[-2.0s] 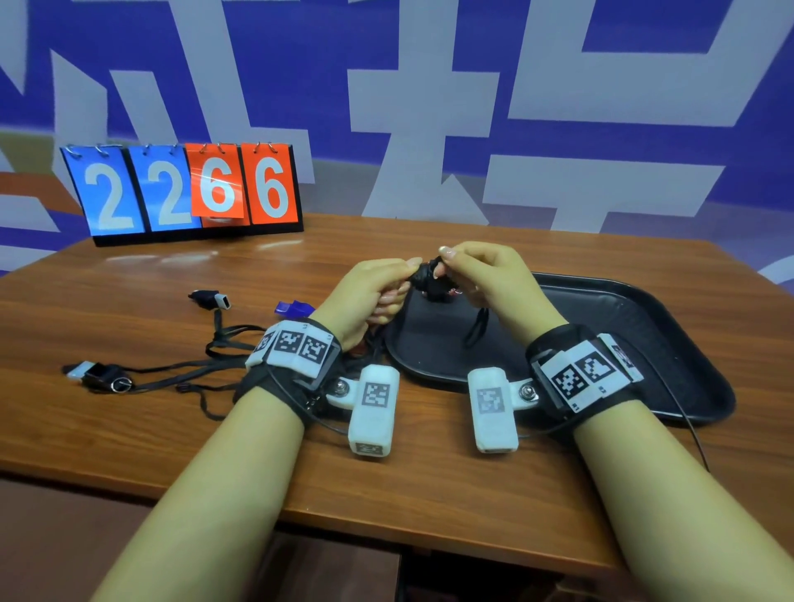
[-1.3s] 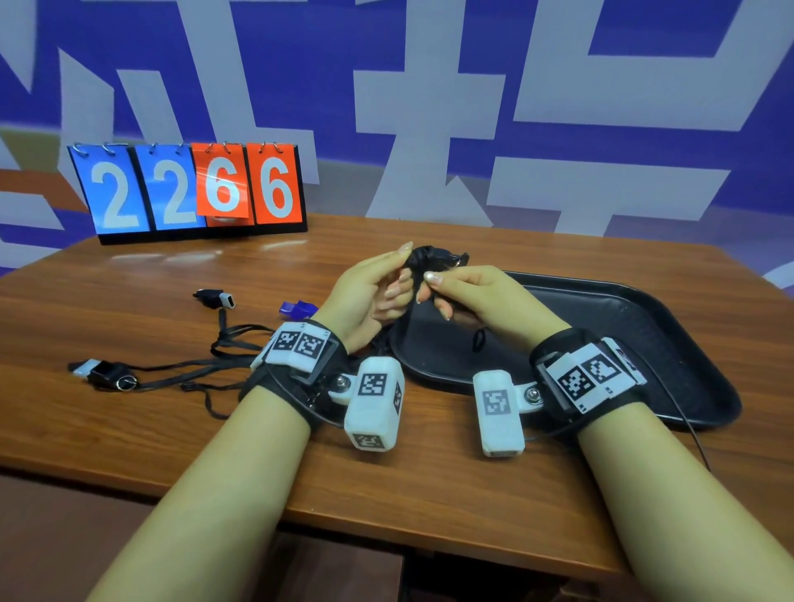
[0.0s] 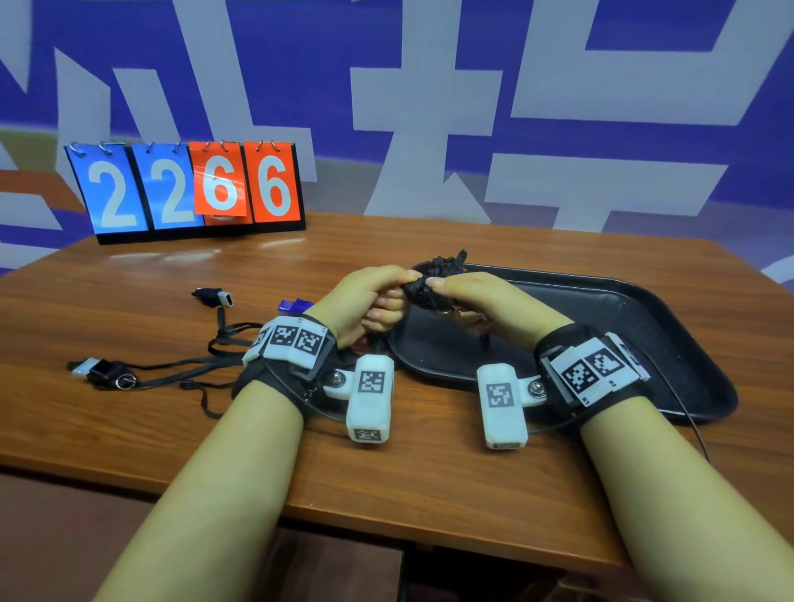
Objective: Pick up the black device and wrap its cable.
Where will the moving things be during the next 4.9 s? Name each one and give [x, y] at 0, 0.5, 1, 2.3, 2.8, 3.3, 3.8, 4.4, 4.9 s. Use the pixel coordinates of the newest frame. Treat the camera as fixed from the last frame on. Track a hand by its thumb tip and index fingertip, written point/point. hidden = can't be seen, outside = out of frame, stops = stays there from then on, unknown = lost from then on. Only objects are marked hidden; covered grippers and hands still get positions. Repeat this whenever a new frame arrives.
black device with black cord: [434, 283] [432, 281] [437, 281] [442, 280] [437, 280] [427, 275] [430, 282] [424, 277] [412, 270]
left hand: [413, 273]/[384, 290] [419, 260]/[431, 272] [423, 259]/[418, 284] [422, 262]/[415, 282] [419, 265]/[416, 274] [417, 261]/[412, 267] [421, 269]/[414, 275] [432, 290]/[430, 271] [423, 276]/[411, 262]
right hand: [427, 282]/[445, 307] [431, 269]/[431, 312] [448, 279]/[440, 279] [428, 303]/[428, 318] [447, 269]/[439, 268] [440, 276]/[437, 269] [444, 281]/[438, 284] [444, 278]/[435, 271] [428, 268]/[424, 262]

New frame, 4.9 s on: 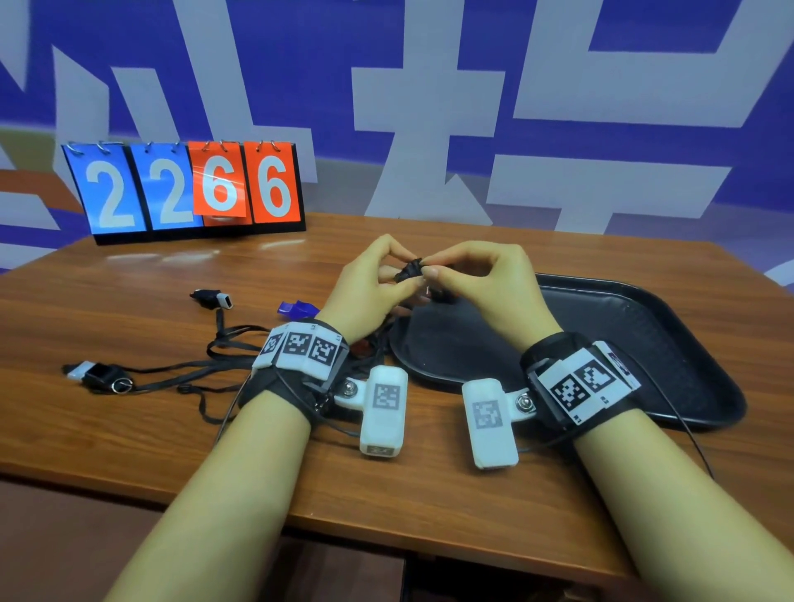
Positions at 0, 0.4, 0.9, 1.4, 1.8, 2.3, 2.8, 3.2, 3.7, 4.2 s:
black device with black cord: [414, 272] [420, 265] [435, 269] [428, 259] [420, 258] [429, 262] [434, 272] [434, 278] [437, 276] [427, 273]
left hand: [426, 278]/[413, 264] [421, 266]/[428, 266] [422, 265]/[429, 269] [420, 253]/[443, 242] [408, 236]/[433, 246] [422, 260]/[439, 251] [427, 273]/[437, 246] [424, 283]/[432, 259] [427, 277]/[442, 263] [421, 271]/[439, 263]
right hand: [430, 271]/[426, 264] [440, 263]/[429, 256] [456, 252]/[449, 245] [460, 253]/[453, 237] [449, 262]/[437, 249] [448, 253]/[441, 246] [440, 268]/[433, 258] [443, 273]/[437, 274] [455, 272]/[444, 256] [444, 266]/[433, 268]

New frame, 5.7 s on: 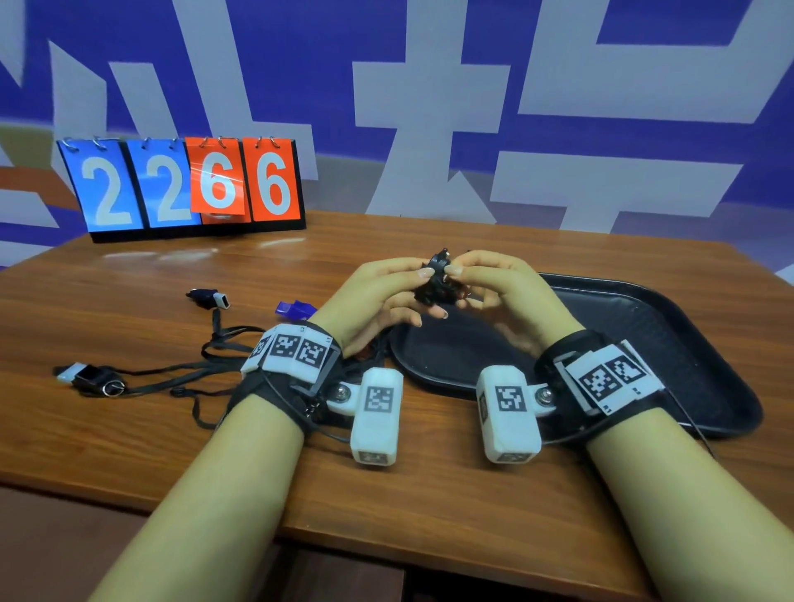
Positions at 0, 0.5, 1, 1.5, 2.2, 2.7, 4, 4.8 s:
left hand: [430, 271]/[449, 269] [436, 289]/[432, 270] [433, 296]/[430, 280] [432, 293]/[431, 276] [430, 286]/[434, 272] [439, 287]/[444, 276] [431, 289]/[441, 279] [441, 299]/[433, 274]
right hand: [449, 274]/[450, 276] [447, 285]/[448, 295] [444, 290]/[444, 300] [449, 283]/[448, 279] [446, 274]/[432, 272] [444, 274]/[445, 280] [439, 277]/[432, 281] [445, 292]/[431, 292]

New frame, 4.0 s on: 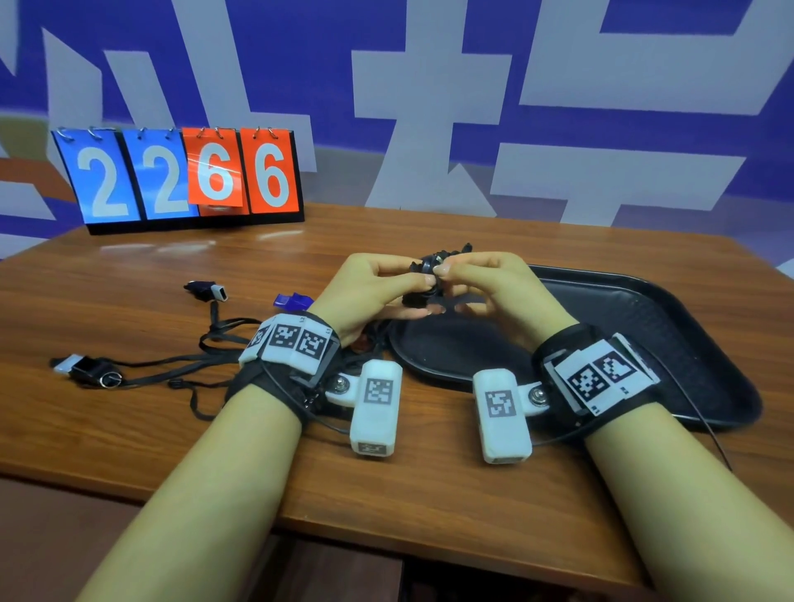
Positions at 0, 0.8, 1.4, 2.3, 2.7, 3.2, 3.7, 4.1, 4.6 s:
black device with black cord: [431, 273] [434, 274] [434, 267] [431, 259] [433, 264] [445, 266] [441, 268] [455, 256] [451, 294]
left hand: [430, 281]/[440, 271] [440, 291]/[432, 266] [430, 271]/[426, 264] [428, 260]/[431, 251] [427, 269]/[436, 251] [424, 273]/[429, 257] [424, 274]/[429, 259] [443, 252]/[444, 243] [431, 297]/[432, 284]
right hand: [438, 270]/[431, 273] [444, 284]/[430, 285] [445, 264]/[443, 263] [447, 247]/[437, 249] [443, 261]/[438, 267] [445, 275]/[443, 272] [459, 264]/[444, 260] [468, 260]/[471, 250] [466, 309]/[464, 297]

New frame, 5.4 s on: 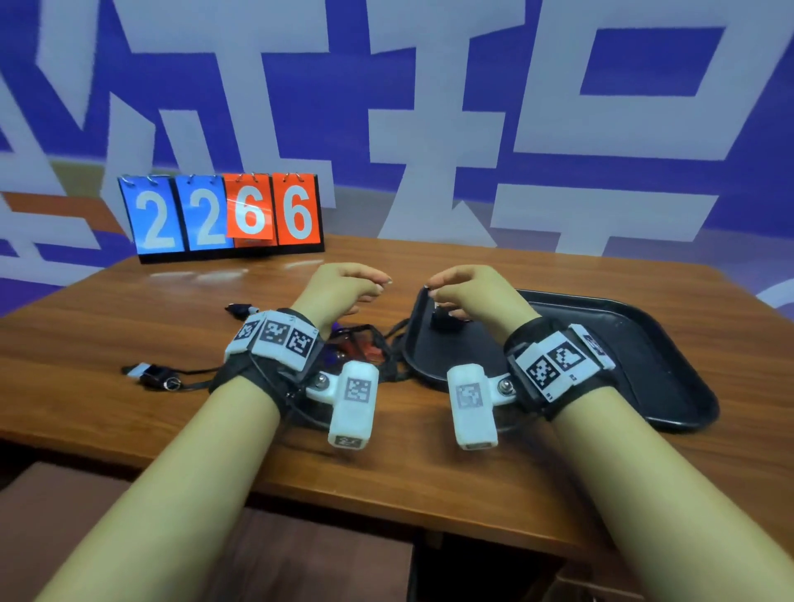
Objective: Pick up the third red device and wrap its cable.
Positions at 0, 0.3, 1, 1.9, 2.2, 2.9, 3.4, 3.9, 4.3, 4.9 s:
red device with black cord: [370, 354] [370, 354] [387, 309] [349, 229] [317, 249] [268, 270] [237, 278] [336, 252] [326, 249] [387, 262]
left hand: [376, 287]/[390, 278] [341, 301]/[355, 294] [341, 298]/[354, 290] [356, 233]/[362, 238] [324, 244]/[327, 242] [281, 262]/[283, 267] [249, 268]/[247, 264] [366, 268]/[369, 263] [350, 248]/[352, 260] [385, 231]/[410, 249]
right hand: [435, 296]/[427, 288] [376, 337]/[371, 333] [393, 290]/[388, 292] [383, 284]/[373, 287] [384, 288]/[381, 292] [371, 183]/[357, 170] [423, 235]/[413, 236] [366, 180]/[350, 205] [418, 204]/[417, 221] [461, 293]/[455, 299]

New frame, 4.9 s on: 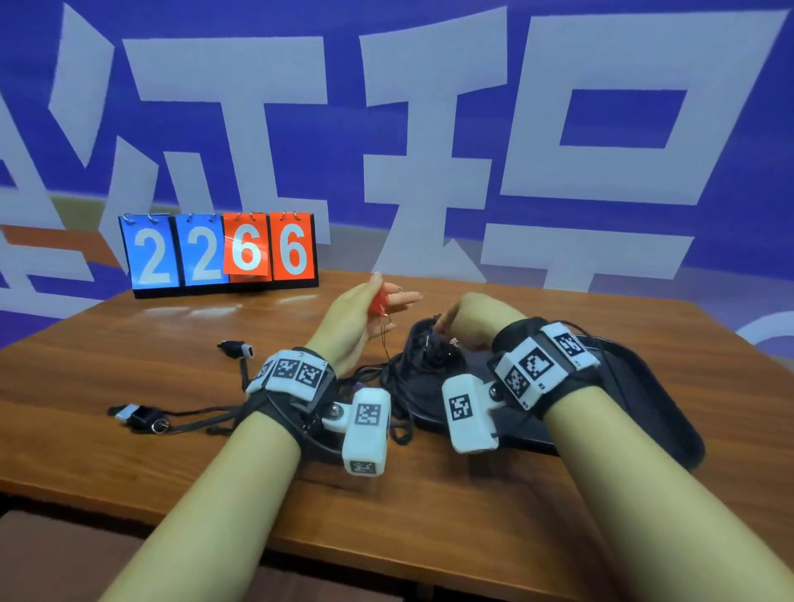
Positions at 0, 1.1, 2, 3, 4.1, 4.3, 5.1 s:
red device with black cord: [378, 302] [390, 311] [408, 321] [418, 313] [399, 347] [398, 346] [418, 314]
left hand: [377, 273]/[401, 290] [375, 308]/[386, 310] [402, 317]/[406, 320] [401, 310]/[406, 337] [399, 330]/[401, 333] [399, 314]/[394, 341] [406, 322]/[411, 325]
right hand: [451, 332]/[445, 338] [459, 297]/[449, 289] [413, 317]/[415, 320] [408, 323]/[406, 322] [439, 302]/[431, 290] [436, 319]/[422, 314] [419, 318]/[423, 310]

